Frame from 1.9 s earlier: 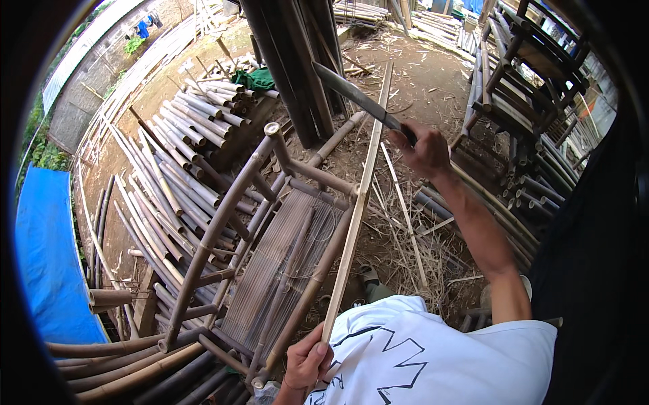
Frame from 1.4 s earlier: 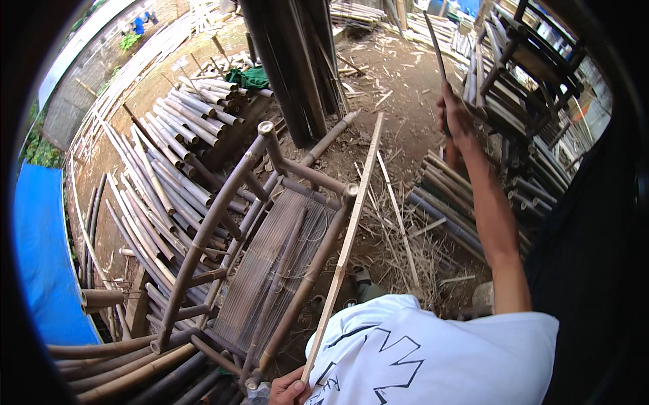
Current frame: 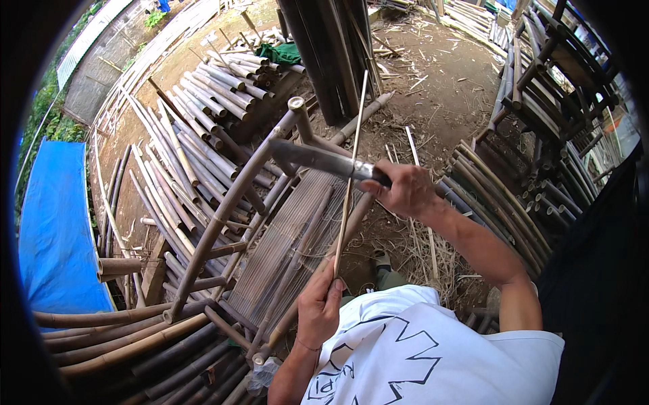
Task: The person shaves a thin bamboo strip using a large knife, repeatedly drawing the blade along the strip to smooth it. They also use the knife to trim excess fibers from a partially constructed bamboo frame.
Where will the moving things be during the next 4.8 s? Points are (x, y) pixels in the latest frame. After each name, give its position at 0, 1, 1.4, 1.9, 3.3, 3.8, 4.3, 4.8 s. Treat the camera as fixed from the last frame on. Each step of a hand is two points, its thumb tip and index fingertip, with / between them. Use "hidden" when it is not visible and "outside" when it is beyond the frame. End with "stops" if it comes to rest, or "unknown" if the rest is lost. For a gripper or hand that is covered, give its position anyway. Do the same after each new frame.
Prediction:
large knife: (345, 167) (420, 135) (363, 175) (333, 127) (319, 160) (320, 188) (323, 184) (325, 182)
thin bamboo strip: (347, 202) (131, 300) (208, 279) (264, 234) (286, 199) (284, 209) (285, 209) (280, 216)
left hand: (337, 284)/(334, 261) (167, 309)/(155, 296) (171, 310)/(168, 305) (248, 258)/(255, 260) (279, 211)/(278, 220) (279, 213)/(276, 223) (279, 210)/(276, 221) (278, 222)/(271, 220)
right hand: (360, 200)/(380, 188) (413, 144)/(418, 152) (353, 169)/(355, 180) (324, 128)/(329, 132) (318, 173)/(325, 160) (326, 198)/(324, 188) (328, 196)/(327, 186) (331, 193)/(329, 181)

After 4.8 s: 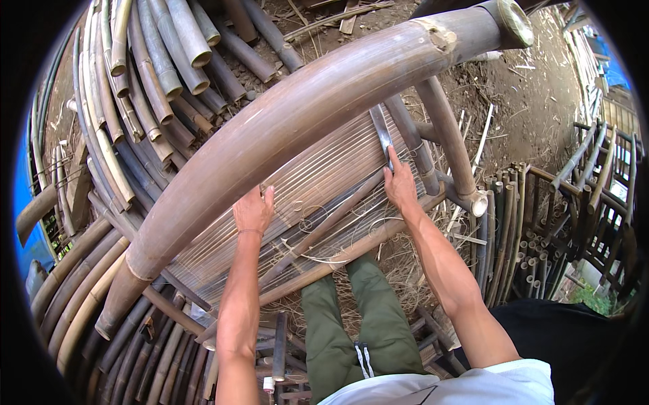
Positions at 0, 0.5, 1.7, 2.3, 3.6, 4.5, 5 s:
large knife: (386, 144) (391, 146) (403, 154) (410, 154) (423, 286) (392, 396) (452, 341)
thin bamboo strip: (279, 174) hidden hidden hidden (247, 176) (363, 365) outside
left hand: (272, 188)/(259, 176) (273, 193)/(253, 177) (200, 244)/(190, 238) (204, 244)/(194, 237) (223, 200)/(219, 195) outside outside
right hand: (388, 170)/(393, 147) (392, 170)/(397, 146) (405, 164)/(401, 142) (405, 162)/(407, 140) (416, 302)/(424, 286) outside/(364, 391) (439, 364)/(445, 350)

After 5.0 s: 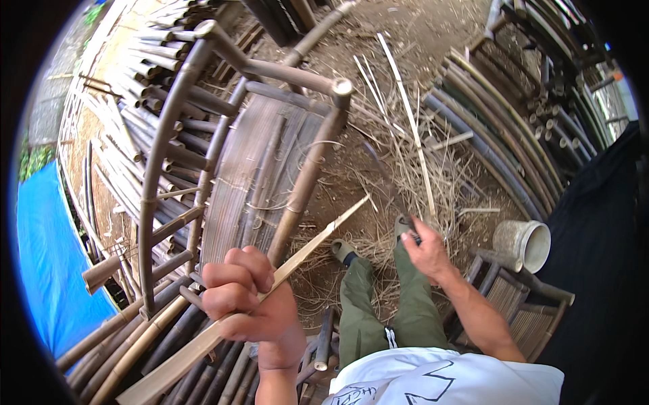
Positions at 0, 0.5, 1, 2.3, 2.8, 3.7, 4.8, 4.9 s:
large knife: (396, 197) (376, 227) (387, 205) (412, 191) (378, 198) (393, 189) (225, 213) (239, 282)
thin bamboo strip: (274, 283) (409, 218) (423, 205) (406, 193) (375, 197) (363, 190) (228, 253) (196, 238)
left hand: (220, 334)/(252, 300) (418, 302)/(404, 270) (443, 291)/(435, 249) (416, 235)/(394, 225) (385, 220)/(384, 214) (348, 209)/(344, 216) (270, 349)/(276, 323) (255, 341)/(258, 315)
right hand: (405, 238)/(406, 219) (413, 238)/(414, 232) (412, 231)/(416, 225) (423, 205)/(426, 211) (393, 209)/(395, 209) (400, 202)/(399, 205) (264, 263)/(296, 192) (264, 320)/(294, 265)

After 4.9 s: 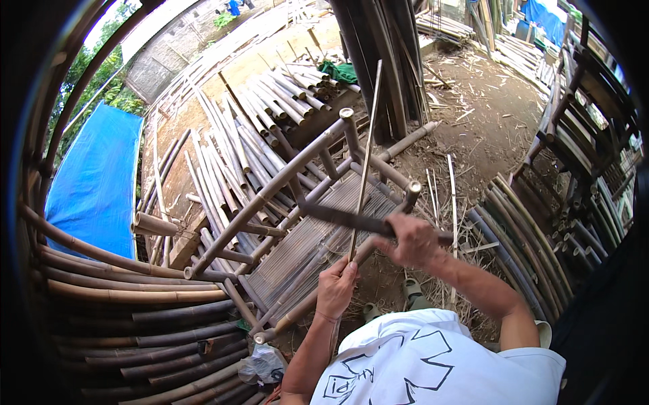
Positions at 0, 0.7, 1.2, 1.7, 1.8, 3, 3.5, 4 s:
large knife: (370, 225) (388, 232) (396, 219) (457, 132) (463, 130) (484, 122) (389, 215) (410, 192)
thin bamboo strip: (360, 202) (392, 210) (398, 214) (413, 232) (413, 232) (415, 237) (399, 180) (408, 205)
left hand: (354, 263)/(358, 256) (379, 286)/(379, 271) (374, 309)/(375, 292) (366, 341)/(370, 324) (362, 344)/(365, 326) (350, 355)/(355, 352) (386, 240)/(393, 229) (387, 287)/(391, 271)
right hand: (376, 241)/(392, 229) (402, 231)/(415, 222) (416, 220)/(425, 214) (465, 151)/(472, 160) (467, 152)/(474, 162) (490, 135)/(494, 150) (404, 235)/(417, 219) (430, 195)/(438, 192)

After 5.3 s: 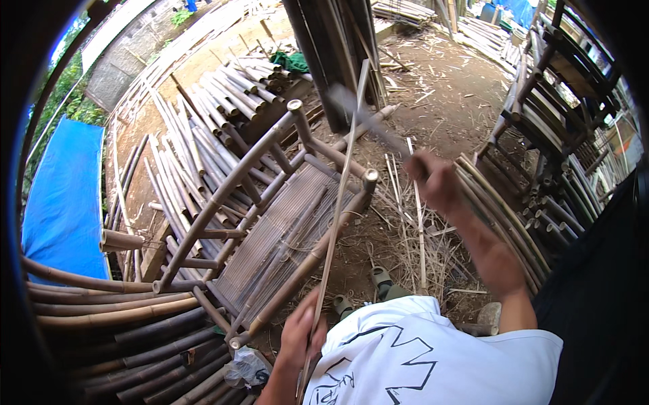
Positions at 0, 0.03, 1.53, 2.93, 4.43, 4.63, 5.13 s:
large knife: (385, 137) (369, 163) (407, 110) (386, 159) (387, 171) (442, 192) (467, 359)
thin bamboo strip: (335, 223) (335, 216) (369, 234) (365, 218) (341, 221) (383, 215) (360, 247)
left hand: (310, 310)/(324, 293) (311, 293)/(325, 275) (313, 359)/(331, 345) (342, 327)/(347, 308) (323, 310)/(318, 308) (332, 300)/(332, 304) (337, 289)/(332, 287)
right hand: (406, 167)/(415, 167) (387, 187)/(400, 183) (418, 129)/(430, 127) (399, 176)/(413, 174) (374, 175)/(370, 182) (432, 197)/(430, 206) (455, 342)/(455, 346)

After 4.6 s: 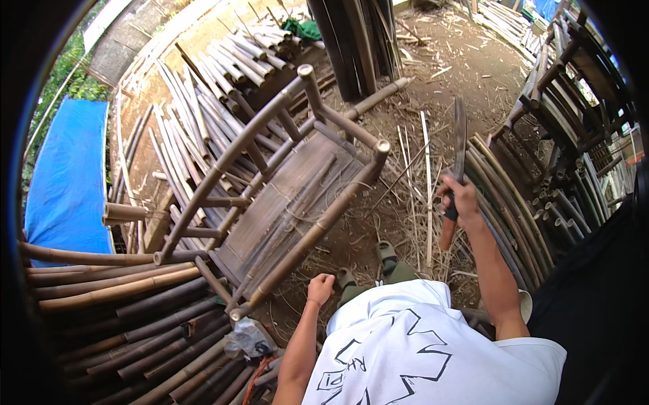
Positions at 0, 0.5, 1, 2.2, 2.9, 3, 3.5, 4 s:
large knife: (457, 172) (464, 347) hidden (270, 223) (381, 144) (374, 144) (354, 186) (463, 119)
thin bamboo strip: (390, 189) (364, 221) (364, 221) (310, 158) (345, 188) (346, 179) (352, 198) (368, 215)
left hand: (333, 277)/(334, 281) (339, 264)/(334, 261) (341, 240)/(340, 240) (262, 250)/(271, 235) (259, 312)/(264, 299) (258, 313)/(263, 300) (257, 321)/(260, 308) (248, 331)/(251, 325)
right hand: (446, 177)/(444, 186) (454, 327)/(453, 332) (436, 340)/(436, 345) (273, 242)/(308, 227) (376, 175)/(406, 179) (372, 176)/(402, 177) (360, 208)/(393, 196) (461, 144)/(479, 153)

